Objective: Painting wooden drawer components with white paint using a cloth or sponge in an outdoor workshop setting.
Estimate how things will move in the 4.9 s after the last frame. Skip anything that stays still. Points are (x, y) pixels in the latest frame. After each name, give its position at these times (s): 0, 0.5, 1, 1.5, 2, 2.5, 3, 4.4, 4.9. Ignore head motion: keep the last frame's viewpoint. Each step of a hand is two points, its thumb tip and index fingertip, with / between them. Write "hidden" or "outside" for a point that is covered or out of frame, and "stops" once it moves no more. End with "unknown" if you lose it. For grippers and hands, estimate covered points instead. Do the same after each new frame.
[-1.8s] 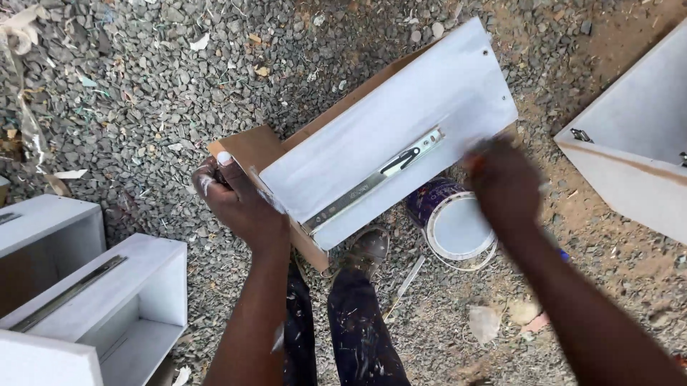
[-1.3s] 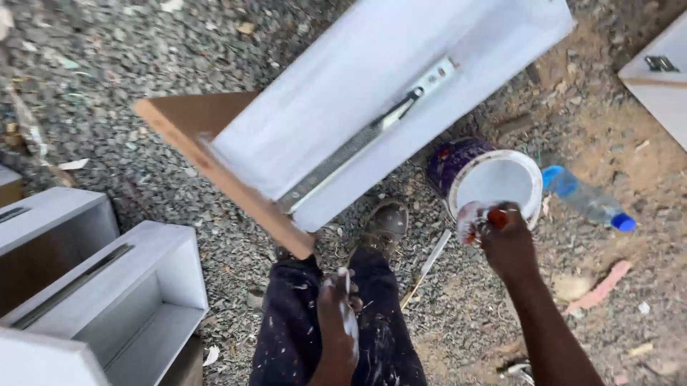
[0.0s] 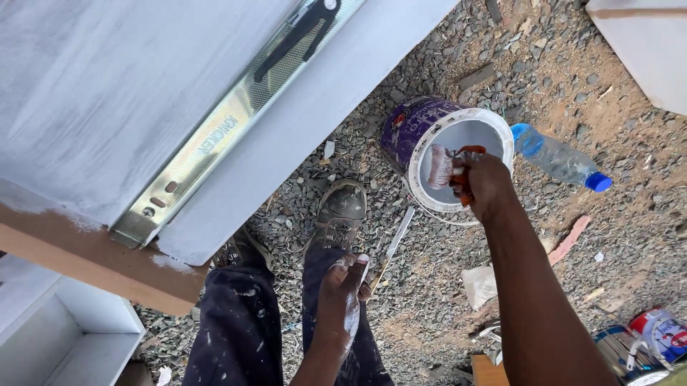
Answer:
half-painted wooden drawer with metal slide: (193, 75) (193, 75) (193, 75) outside outside outside outside outside outside
paint-soaked orange sponge: (449, 169) (451, 187) (71, 264) (85, 258) (33, 239) outside outside outside outside
left hand: (361, 264)/(369, 259) (352, 258)/(362, 260) outside unknown
right hand: (473, 153)/(456, 162) (462, 168)/(453, 172) (75, 290)/(77, 289) (82, 236)/(102, 243) outside/(78, 222) outside/(92, 61) outside outside outside

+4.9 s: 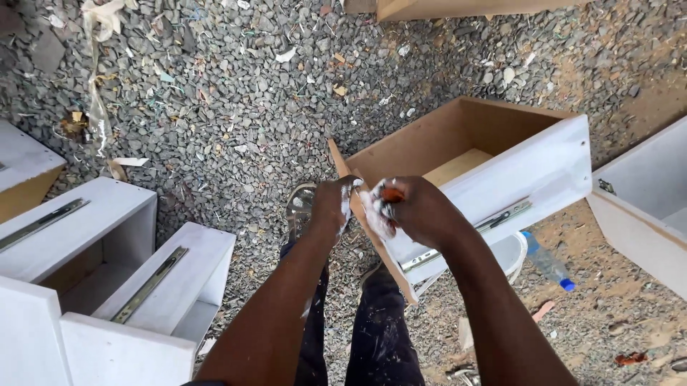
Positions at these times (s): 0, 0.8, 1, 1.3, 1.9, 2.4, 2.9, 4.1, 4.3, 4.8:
half-painted wooden drawer with metal slide: (472, 184) (474, 183) (484, 184) (470, 189) (462, 189) (468, 193) (483, 215) (476, 191) (468, 195) (470, 202)
paint-soaked orange sponge: (381, 207) (421, 309) (351, 218) (421, 317) (419, 325) (426, 309) (445, 331) (381, 255) (365, 234) (415, 293)
left hand: (356, 183)/(350, 192) (356, 178)/(353, 188) (355, 192)/(359, 194) (352, 180)/(352, 191) (346, 177)/(340, 181) (350, 184)/(353, 194) (373, 199)/(360, 215) (361, 180)/(359, 188) (355, 194)/(349, 194) (356, 176)/(351, 183)
right hand: (391, 211)/(376, 206) (425, 318)/(423, 305) (355, 233)/(350, 207) (424, 335)/(422, 310) (418, 336)/(416, 328) (421, 315)/(431, 296) (455, 334)/(443, 333) (377, 254)/(387, 253) (358, 244)/(368, 228) (424, 287)/(419, 280)

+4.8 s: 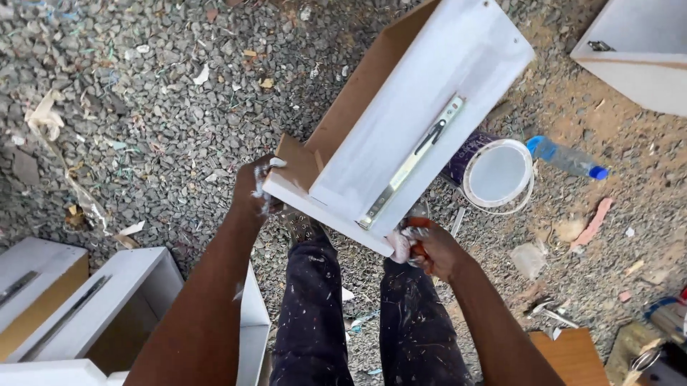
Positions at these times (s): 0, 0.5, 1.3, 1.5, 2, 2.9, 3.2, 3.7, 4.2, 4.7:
half-painted wooden drawer with metal slide: (408, 123) (398, 129) (413, 113) (411, 111) (413, 108) (424, 107) (438, 111) (455, 117) (447, 135) (447, 135)
paint-soaked orange sponge: (406, 242) (435, 252) (452, 261) (426, 232) (434, 222) (436, 255) (433, 251) (430, 284) (454, 230) (534, 193)
left hand: (276, 155)/(282, 166) (278, 243)/(288, 260) (570, 174)/(569, 129) (550, 170)/(571, 133) (562, 163)/(541, 124) (553, 157)/(534, 125) (566, 153)/(545, 120) (571, 156)/(547, 113) (467, 259)/(461, 253) (478, 249)/(469, 241)
right hand: (410, 232)/(406, 227) (434, 254)/(442, 238) (454, 272)/(449, 257) (430, 237)/(424, 226) (431, 221)/(433, 216) (433, 248)/(436, 250) (434, 237)/(431, 238) (429, 280)/(431, 271) (473, 241)/(468, 224) (538, 202)/(539, 193)

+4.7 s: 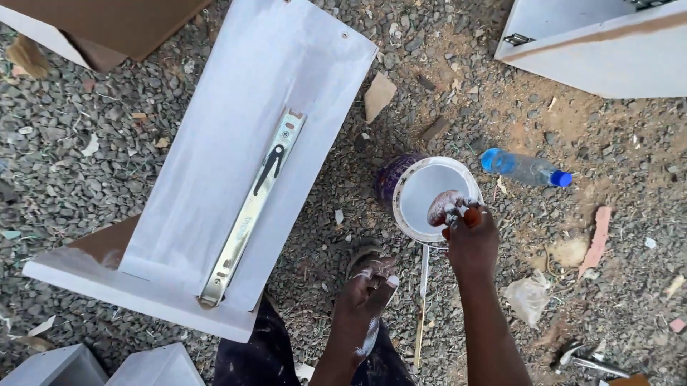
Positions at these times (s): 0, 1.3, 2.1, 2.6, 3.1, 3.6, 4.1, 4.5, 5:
half-painted wooden drawer with metal slide: (236, 166) (236, 166) (224, 142) (247, 145) (250, 157) (215, 138) (222, 153) (237, 164) (229, 162)
paint-soaked orange sponge: (452, 211) (427, 191) (264, 252) (329, 110) outside (174, 204) (160, 214) (199, 14) (110, 265)
left hand: (388, 288)/(388, 279) (365, 261)/(370, 259) (177, 284)/(175, 262) (232, 280)/(178, 278) (211, 286)/(197, 272) (142, 282)/(156, 253) (144, 289)/(145, 258) (159, 290)/(153, 261) (137, 293)/(135, 265)
right hand: (458, 221)/(459, 210) (430, 183)/(432, 177) (251, 256)/(257, 256) (324, 112)/(338, 111) outside (185, 229)/(168, 211) (175, 226)/(155, 206) outside/(204, 16) (121, 282)/(127, 266)

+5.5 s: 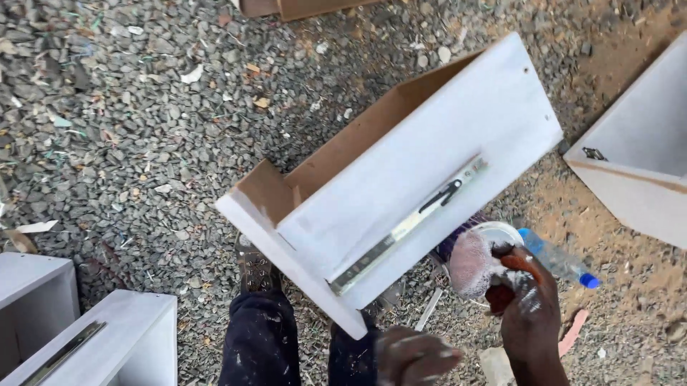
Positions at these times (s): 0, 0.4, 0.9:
paint-soaked orange sponge: (483, 268) (509, 321) (495, 303)
left hand: (450, 356)/(454, 356) (462, 332)/(454, 328) (440, 304)/(436, 306)
right hand: (520, 270)/(502, 262) (533, 326)/(518, 314) (514, 316)/(514, 305)

